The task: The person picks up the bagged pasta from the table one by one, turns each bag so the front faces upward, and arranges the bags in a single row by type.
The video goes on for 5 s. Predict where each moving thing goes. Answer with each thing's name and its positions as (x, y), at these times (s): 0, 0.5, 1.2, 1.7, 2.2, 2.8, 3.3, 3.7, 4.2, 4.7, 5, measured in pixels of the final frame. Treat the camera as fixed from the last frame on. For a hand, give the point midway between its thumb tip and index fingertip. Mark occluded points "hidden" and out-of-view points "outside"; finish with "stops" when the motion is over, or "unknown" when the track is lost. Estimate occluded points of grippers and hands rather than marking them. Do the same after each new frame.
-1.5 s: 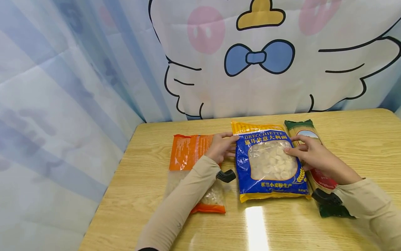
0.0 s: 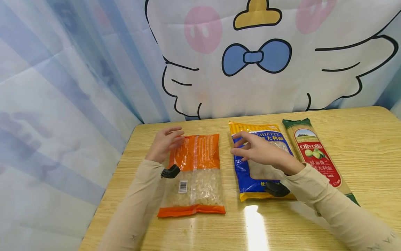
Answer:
orange and clear pasta bag: (194, 174) (194, 174) (194, 174) (194, 175) (194, 170) (199, 163) (210, 157) (215, 168) (209, 168) (208, 168) (206, 163)
left hand: (183, 129) (170, 136) (172, 147) (174, 149) (170, 143) (173, 140) (185, 137) (190, 119) (208, 118) (205, 120) (200, 117)
right hand: (232, 144) (219, 154) (215, 165) (217, 167) (217, 158) (213, 141) (210, 132) (207, 132) (203, 132) (199, 136) (196, 138)

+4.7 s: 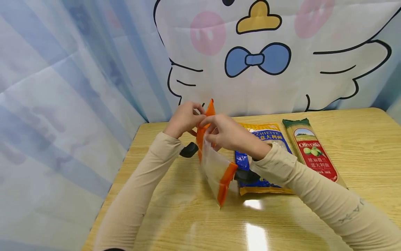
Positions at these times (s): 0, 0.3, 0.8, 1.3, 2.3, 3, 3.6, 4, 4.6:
orange and clear pasta bag: (213, 156) (211, 151) (204, 141) (197, 135) (191, 138) (195, 153) (195, 159) (196, 165) hidden
left hand: (208, 118) (204, 115) (196, 110) (187, 104) (166, 110) (172, 133) (175, 141) (177, 146) unknown
right hand: (203, 132) (201, 134) (219, 134) (213, 139) (215, 141) (217, 147) (216, 155) (215, 162) unknown

